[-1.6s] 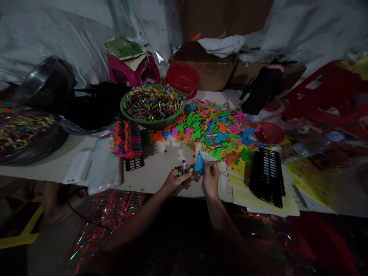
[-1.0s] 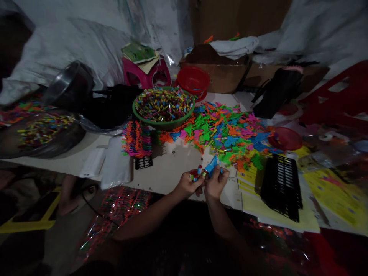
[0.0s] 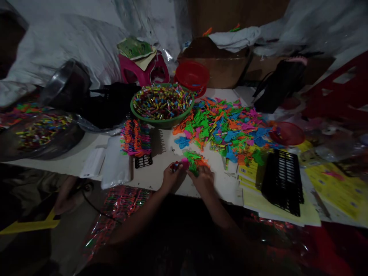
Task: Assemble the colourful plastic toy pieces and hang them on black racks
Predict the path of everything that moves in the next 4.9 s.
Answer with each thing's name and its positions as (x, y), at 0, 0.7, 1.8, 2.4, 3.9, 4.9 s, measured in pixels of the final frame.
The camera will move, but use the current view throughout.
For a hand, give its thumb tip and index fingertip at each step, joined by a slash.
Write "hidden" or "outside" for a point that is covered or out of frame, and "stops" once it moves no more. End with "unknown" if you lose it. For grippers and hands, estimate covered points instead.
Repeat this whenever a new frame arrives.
handful of shiny coloured tubes: (175, 166) (183, 169) (187, 169) (182, 164) (195, 179) (187, 171)
green plastic toy piece: (193, 164) (202, 163) (227, 150) hidden hidden hidden
left hand: (182, 165)/(182, 163) (193, 173)/(190, 166) (195, 171)/(195, 168) (191, 162)/(189, 156) (204, 179)/(204, 175) (200, 173)/(199, 172)
right hand: (192, 168)/(197, 166) (203, 164)/(203, 166) (221, 155)/(226, 155) (211, 162)/(211, 162) (209, 165)/(206, 168) (199, 169)/(201, 161)

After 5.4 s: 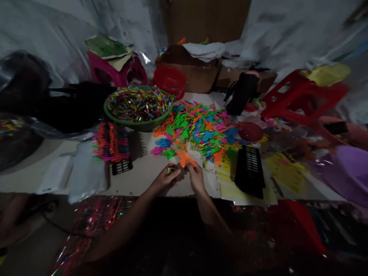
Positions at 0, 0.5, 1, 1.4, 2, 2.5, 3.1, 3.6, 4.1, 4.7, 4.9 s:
handful of shiny coloured tubes: (170, 169) (167, 169) (170, 173) (171, 163) (165, 164) (170, 164) hidden hidden hidden hidden hidden
orange plastic toy piece: (183, 158) (182, 158) (182, 161) (197, 149) hidden hidden hidden hidden hidden hidden hidden
green plastic toy piece: (169, 153) (169, 153) (169, 153) (169, 153) (177, 157) (193, 159) (184, 163) hidden hidden hidden hidden
pink plastic toy piece: (157, 151) (157, 151) (157, 151) (157, 151) (157, 151) (157, 151) (157, 151) (157, 151) (157, 151) (156, 172) (172, 180)
left hand: (181, 171)/(178, 170) (177, 168)/(179, 165) (178, 169)/(181, 177) (177, 162)/(177, 161) (172, 161)/(175, 159) (180, 165)/(177, 165) (184, 174)/(183, 174) (147, 114)/(148, 112) (147, 103)/(145, 103) (153, 182)/(153, 178) (151, 178)/(150, 179)
right hand: (186, 163)/(183, 165) (184, 163)/(181, 166) (183, 167)/(179, 172) (199, 155)/(195, 156) (176, 164)/(176, 159) (189, 163)/(187, 163) (183, 168)/(180, 171) (203, 163)/(208, 157) (200, 166)/(200, 160) (164, 174)/(158, 170) (179, 179)/(175, 175)

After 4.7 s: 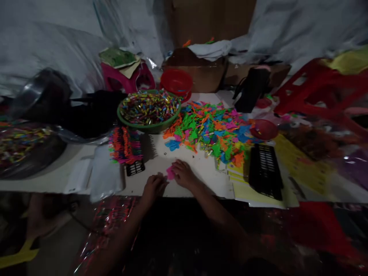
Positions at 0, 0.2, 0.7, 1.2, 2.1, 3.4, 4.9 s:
pink plastic toy piece: (171, 172) (188, 180) (191, 177) (194, 179) (209, 168) stops
handful of shiny coloured tubes: hidden hidden hidden hidden (154, 114) (184, 164) (164, 166)
left hand: (165, 183)/(165, 179) (164, 178)/(163, 179) (180, 179)/(181, 175) (187, 180)/(188, 187) (162, 120)/(160, 113) (187, 166)/(185, 157) (171, 166)/(171, 167)
right hand: (176, 175)/(170, 170) (191, 179)/(187, 175) (188, 173)/(187, 175) (190, 177)/(190, 180) (173, 157)/(172, 149) (194, 157)/(190, 164) (174, 163)/(172, 153)

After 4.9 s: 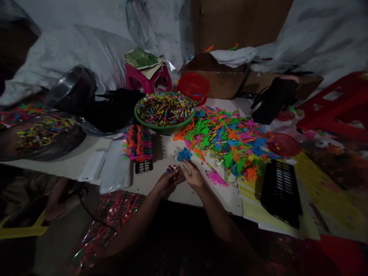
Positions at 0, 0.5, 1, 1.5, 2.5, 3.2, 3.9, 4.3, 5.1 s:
handful of shiny coloured tubes: (172, 169) (172, 167) (174, 171) (184, 178) (189, 182) (171, 170) (187, 177) (188, 177) (176, 171)
blue plastic toy piece: (186, 155) (185, 165) (196, 170) (201, 175) (204, 177) hidden hidden hidden hidden
blue plastic toy piece: (182, 156) (182, 156) (182, 156) (182, 156) (182, 156) (181, 162) (200, 165) (202, 167) hidden
left hand: (178, 170)/(179, 171) (179, 167)/(178, 167) (181, 172)/(181, 169) (192, 179)/(193, 178) (196, 183)/(198, 179) (177, 166)/(178, 168) (194, 177)/(194, 173) (194, 177)/(194, 173) (182, 169)/(182, 169)
right hand: (182, 167)/(182, 157) (183, 171)/(182, 164) (192, 167)/(190, 166) (199, 169)/(198, 170) (200, 172)/(198, 173) (181, 172)/(181, 164) (203, 164)/(199, 161) (204, 169)/(202, 163) (210, 160)/(215, 152)

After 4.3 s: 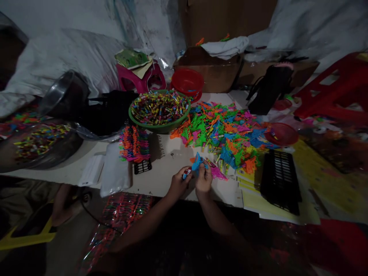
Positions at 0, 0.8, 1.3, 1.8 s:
handful of shiny coloured tubes: (186, 174) (175, 169) (180, 172) (185, 175)
orange plastic toy piece: (187, 151) (187, 151) (193, 163) (205, 177)
left hand: (192, 174)/(192, 169) (180, 167)/(181, 166) (187, 164)/(189, 168) (195, 176)/(192, 174)
right hand: (202, 165)/(200, 159) (207, 156)/(212, 147) (196, 170)/(191, 167) (203, 168)/(196, 168)

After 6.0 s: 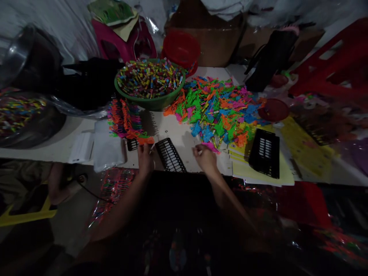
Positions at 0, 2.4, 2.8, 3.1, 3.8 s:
orange plastic toy piece: (145, 141) hidden (172, 137) stops
black slotted plastic rack: (170, 156) (178, 157) (180, 158) stops
blue plastic toy piece: (197, 130) (192, 131) stops
right hand: (194, 148)/(194, 148) (188, 140)/(192, 142) (186, 140)/(192, 143) (186, 141)/(191, 143) (185, 141)/(187, 143)

